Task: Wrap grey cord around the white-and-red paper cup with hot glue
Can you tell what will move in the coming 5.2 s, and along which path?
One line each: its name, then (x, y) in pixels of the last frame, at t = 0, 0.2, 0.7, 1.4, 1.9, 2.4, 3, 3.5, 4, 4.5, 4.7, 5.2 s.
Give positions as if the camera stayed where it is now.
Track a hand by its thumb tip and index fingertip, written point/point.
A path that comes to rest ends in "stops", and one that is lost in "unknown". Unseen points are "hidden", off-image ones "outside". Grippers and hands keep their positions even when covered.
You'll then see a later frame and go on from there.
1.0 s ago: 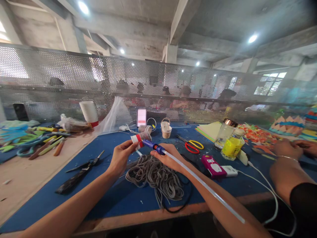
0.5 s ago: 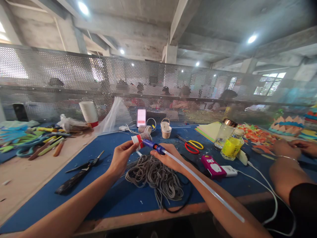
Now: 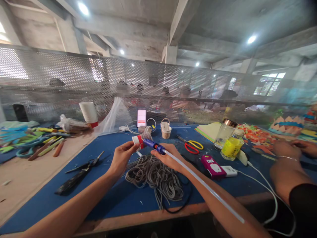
white-and-red paper cup wrapped in grey cord: (140, 141) (140, 141) (140, 141) (144, 144) (146, 145) (147, 151) (144, 152) (150, 151) (152, 152) (153, 153) (151, 153) (149, 155)
blue hot glue gun: (155, 146) (155, 146) (155, 146) (157, 142) (160, 138) (152, 149) (150, 152) (159, 141) (161, 140) (162, 138) (160, 140) (152, 151)
left hand: (140, 145)/(141, 141) (140, 145)/(142, 141) (141, 145)/(142, 142) (143, 147)/(145, 143) (144, 149)/(146, 145) (150, 154)/(152, 149) (150, 154)/(152, 149) (151, 155)/(153, 149) (152, 157)/(154, 153) (152, 157)/(154, 154) (152, 156)/(153, 154) (153, 158)/(153, 157)
right hand: (153, 152)/(160, 156) (153, 152)/(161, 156) (153, 151)/(159, 156) (154, 149)/(156, 150) (157, 146)/(160, 145) (153, 155)/(149, 150) (153, 158)/(150, 153) (156, 149)/(156, 147) (157, 148)/(156, 145) (158, 145)/(157, 144) (156, 149)/(155, 147) (152, 157)/(151, 153)

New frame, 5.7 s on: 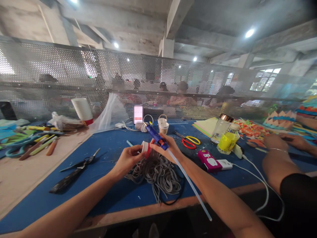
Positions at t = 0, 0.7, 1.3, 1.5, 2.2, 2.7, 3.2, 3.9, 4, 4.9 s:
blue hot glue gun: (157, 137) (159, 136) (159, 136) (158, 136) (157, 135) (158, 136) (158, 136) (164, 129) (165, 129) (160, 131)
left hand: (148, 153)/(151, 149) (149, 154)/(150, 151) (149, 154)/(150, 153) (149, 155)/(150, 153) (149, 156)/(151, 153) (148, 155)/(150, 154) (149, 156)/(150, 156) (148, 155)/(149, 152) (146, 152)/(148, 148) (142, 146)/(145, 144)
right hand: (153, 145)/(152, 143) (155, 142)/(156, 142) (155, 142)/(156, 142) (155, 142)/(156, 142) (155, 142)/(156, 141) (155, 143)/(156, 142) (155, 142)/(156, 142) (160, 135)/(159, 136) (160, 134)/(158, 136) (154, 140)/(155, 135)

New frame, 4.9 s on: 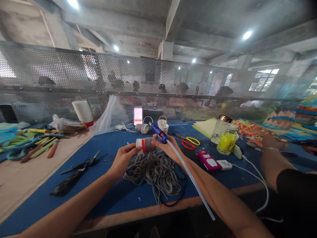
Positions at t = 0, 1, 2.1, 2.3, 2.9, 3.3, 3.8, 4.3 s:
blue hot glue gun: (159, 133) (153, 141) (152, 142) (152, 143) (158, 138) (154, 140) (155, 140) (153, 142)
left hand: (142, 147)/(145, 145) (145, 151)/(147, 149) (146, 153)/(148, 152) (144, 150)/(146, 149) (144, 152)/(146, 152) (144, 152)/(147, 150) (145, 152)/(147, 149) (145, 149)/(147, 148)
right hand: (154, 142)/(155, 137) (153, 147)/(152, 147) (153, 149)/(152, 146) (152, 149)/(152, 146) (153, 143)/(152, 140) (151, 146)/(150, 143) (152, 146)/(150, 140) (151, 148)/(149, 143)

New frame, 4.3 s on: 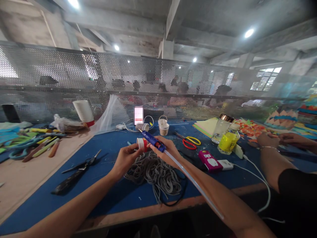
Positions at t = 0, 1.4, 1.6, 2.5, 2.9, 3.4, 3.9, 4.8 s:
white-and-red paper cup wrapped in grey cord: (144, 145) (134, 136) stops
left hand: (145, 148)/(147, 147) (136, 142)/(137, 140) stops
right hand: (151, 148)/(149, 142) (148, 151)/(150, 153) (148, 150)/(151, 153) (148, 150)/(153, 154) (148, 151)/(155, 155) stops

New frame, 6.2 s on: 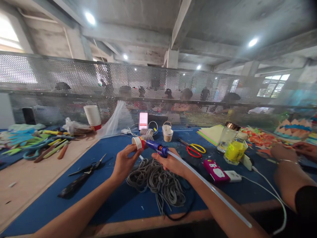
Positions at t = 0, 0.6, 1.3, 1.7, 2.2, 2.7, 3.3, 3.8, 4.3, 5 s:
white-and-red paper cup wrapped in grey cord: (140, 142) (141, 142) (142, 144) (141, 143) (146, 145) (147, 147) (149, 149) (149, 150) (150, 151) (152, 152)
blue hot glue gun: (158, 148) (158, 149) (167, 138) (176, 136) (180, 141) (183, 145) stops
left hand: (143, 150)/(144, 148) (142, 148)/(143, 145) (141, 148)/(142, 144) (141, 148)/(142, 142) (145, 152)/(146, 145) (146, 154)/(148, 148) (149, 158)/(151, 153) (150, 158)/(152, 154) (150, 160)/(154, 157) (151, 161)/(155, 157)
right hand: (154, 156)/(161, 162) (153, 156)/(161, 162) (164, 147)/(166, 141) (177, 142)/(181, 138) (183, 146)/(186, 142) (173, 139)/(173, 138) (156, 152)/(155, 151) (158, 151)/(156, 151) stops

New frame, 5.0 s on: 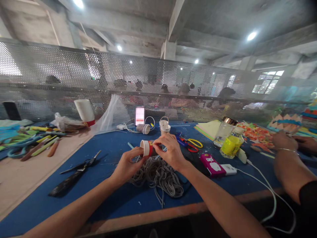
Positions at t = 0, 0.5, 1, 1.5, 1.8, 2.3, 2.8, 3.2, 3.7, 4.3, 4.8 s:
white-and-red paper cup wrapped in grey cord: (149, 148) (148, 148) (148, 148) (148, 147) (149, 145) (148, 146) (148, 147) (148, 148) (148, 148) (149, 146) (135, 139)
left hand: (148, 156)/(152, 153) (148, 157)/(153, 154) (148, 157)/(152, 154) (148, 158)/(152, 156) (146, 154)/(149, 151) (146, 155)/(150, 151) (147, 156)/(152, 154) (148, 157)/(152, 155) (147, 158)/(152, 156) (146, 155)/(150, 153) (133, 143)/(133, 140)
right hand: (156, 145)/(154, 145) (156, 145)/(154, 145) (156, 145)/(154, 145) (157, 143)/(155, 144) (162, 139)/(158, 139) (159, 144)/(151, 142) (155, 145)/(153, 143) (155, 145)/(153, 144) (155, 146)/(154, 145) (158, 140)/(156, 140) (158, 144)/(156, 144)

